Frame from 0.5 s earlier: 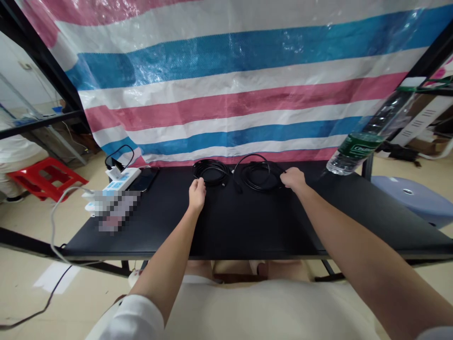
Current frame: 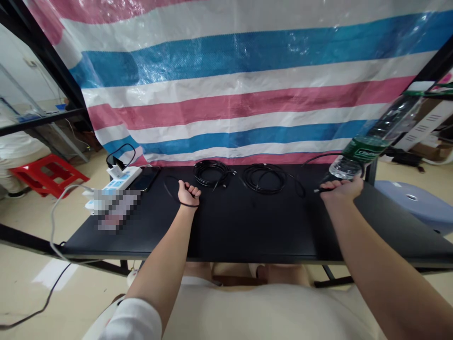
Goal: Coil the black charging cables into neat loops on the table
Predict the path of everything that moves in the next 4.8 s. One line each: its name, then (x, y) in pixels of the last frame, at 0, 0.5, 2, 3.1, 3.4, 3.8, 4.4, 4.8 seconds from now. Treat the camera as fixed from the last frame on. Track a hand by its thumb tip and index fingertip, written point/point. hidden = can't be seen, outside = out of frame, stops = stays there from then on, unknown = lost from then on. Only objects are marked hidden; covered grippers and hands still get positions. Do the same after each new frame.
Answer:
black charging cable: (262, 173) (254, 178) (245, 173) (225, 185) (217, 170) (212, 166) (212, 174) (213, 171)
left hand: (179, 179)/(186, 187) (149, 178)/(151, 184) (212, 186)/(214, 190) (217, 182)/(209, 192) (196, 181)/(195, 180) (209, 188)/(194, 176) (224, 191)/(213, 180) (227, 194)/(213, 178)
right hand: (356, 165)/(353, 176) (385, 163)/(382, 180) (254, 168)/(260, 179) (234, 190)/(242, 198) (228, 172)/(232, 182) (220, 166)/(221, 172) (220, 175)/(222, 170) (258, 177)/(259, 172)

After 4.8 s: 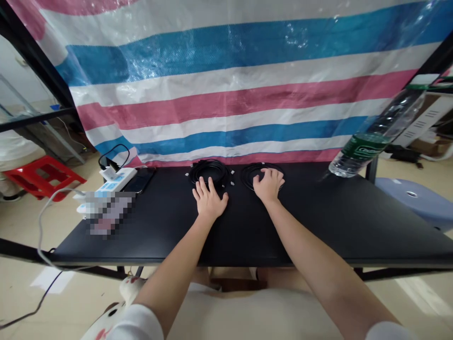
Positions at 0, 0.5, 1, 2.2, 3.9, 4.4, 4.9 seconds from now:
black charging cable: (262, 177) (262, 177) (268, 169) (249, 168) (239, 179) (241, 169) (243, 165)
left hand: (224, 194)/(209, 179) (228, 185)/(222, 173) (219, 179)/(215, 171) (210, 167)/(211, 172) (159, 175)/(158, 178) (195, 170)/(200, 167) unknown
right hand: (256, 177)/(257, 171) (273, 176)/(284, 172) (289, 161)/(285, 162) (299, 164)/(287, 165) unknown

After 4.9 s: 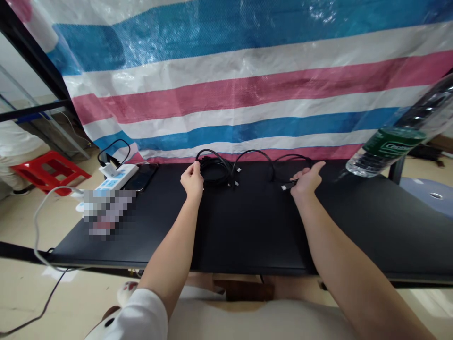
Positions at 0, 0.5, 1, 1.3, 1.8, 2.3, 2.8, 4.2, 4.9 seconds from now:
black charging cable: (251, 162) (259, 165) (252, 166) (256, 177) (240, 176) (213, 165) (213, 170) (268, 169) (271, 170)
bundle of coiled black cables: (216, 172) (216, 172) (216, 172) (216, 172) (216, 172) (216, 172) (212, 174) (268, 170) (270, 171)
right hand: (319, 153)/(303, 169) (283, 155)/(285, 169) (258, 174)/(272, 178) (268, 167)/(277, 178) (246, 176)/(253, 185) (224, 164)/(226, 172) (220, 168)/(219, 164) (270, 178)/(279, 170) (287, 175)/(287, 179)

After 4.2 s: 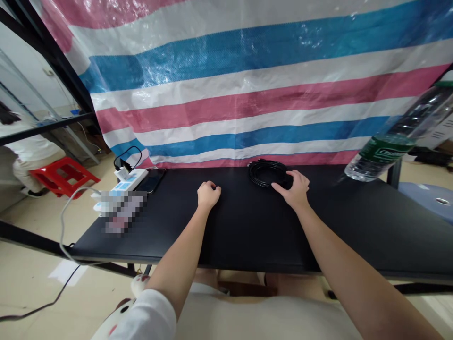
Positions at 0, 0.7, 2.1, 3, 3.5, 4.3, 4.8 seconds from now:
black charging cable: (269, 173) (272, 174) (265, 171) (251, 166) (247, 169) (241, 174) (262, 172)
left hand: (216, 188)/(217, 188) (220, 188)/(219, 190) (230, 180)/(231, 182) (190, 178)/(194, 178) (184, 180)/(185, 176) (208, 175)/(212, 179) (216, 175)/(217, 182)
right hand: (271, 181)/(280, 174) (287, 179)/(287, 182) (300, 174)/(295, 173) unknown

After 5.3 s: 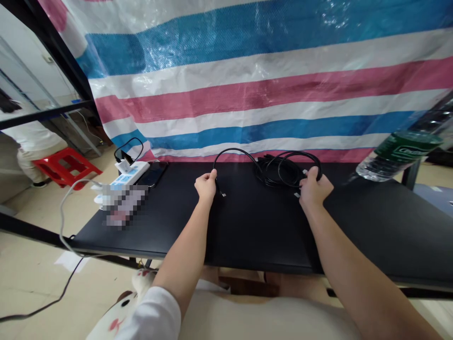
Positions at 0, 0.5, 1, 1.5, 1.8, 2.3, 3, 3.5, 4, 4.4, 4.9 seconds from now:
black charging cable: hidden hidden hidden hidden hidden hidden hidden (278, 172) (279, 170) (284, 162) (272, 164)
black charging cable: (269, 166) (252, 172) (257, 176) (250, 179) (243, 182) (233, 184) (221, 173) (222, 172) stops
left hand: (215, 170)/(218, 177) (229, 174)/(229, 184) (255, 191)/(250, 177) (228, 175)/(230, 169) (225, 178)/(228, 181) (219, 182)/(219, 176) (200, 176)/(200, 173) (217, 182)/(212, 178) (215, 181)/(212, 178) (220, 177)/(217, 172) (251, 191)/(246, 176)

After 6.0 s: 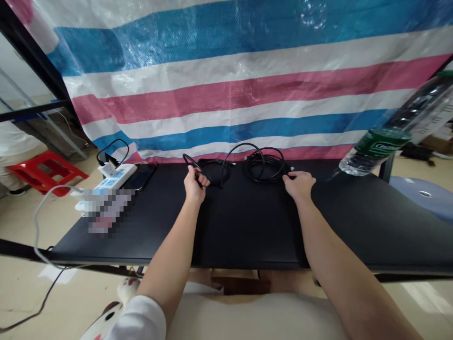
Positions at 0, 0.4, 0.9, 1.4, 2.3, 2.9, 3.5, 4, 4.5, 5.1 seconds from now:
black charging cable: (246, 159) (236, 158) (242, 162) (249, 168) (265, 164) (248, 165) (237, 175) (219, 177) (211, 170) (212, 172)
left hand: (188, 160)/(198, 171) (174, 166)/(179, 170) unknown

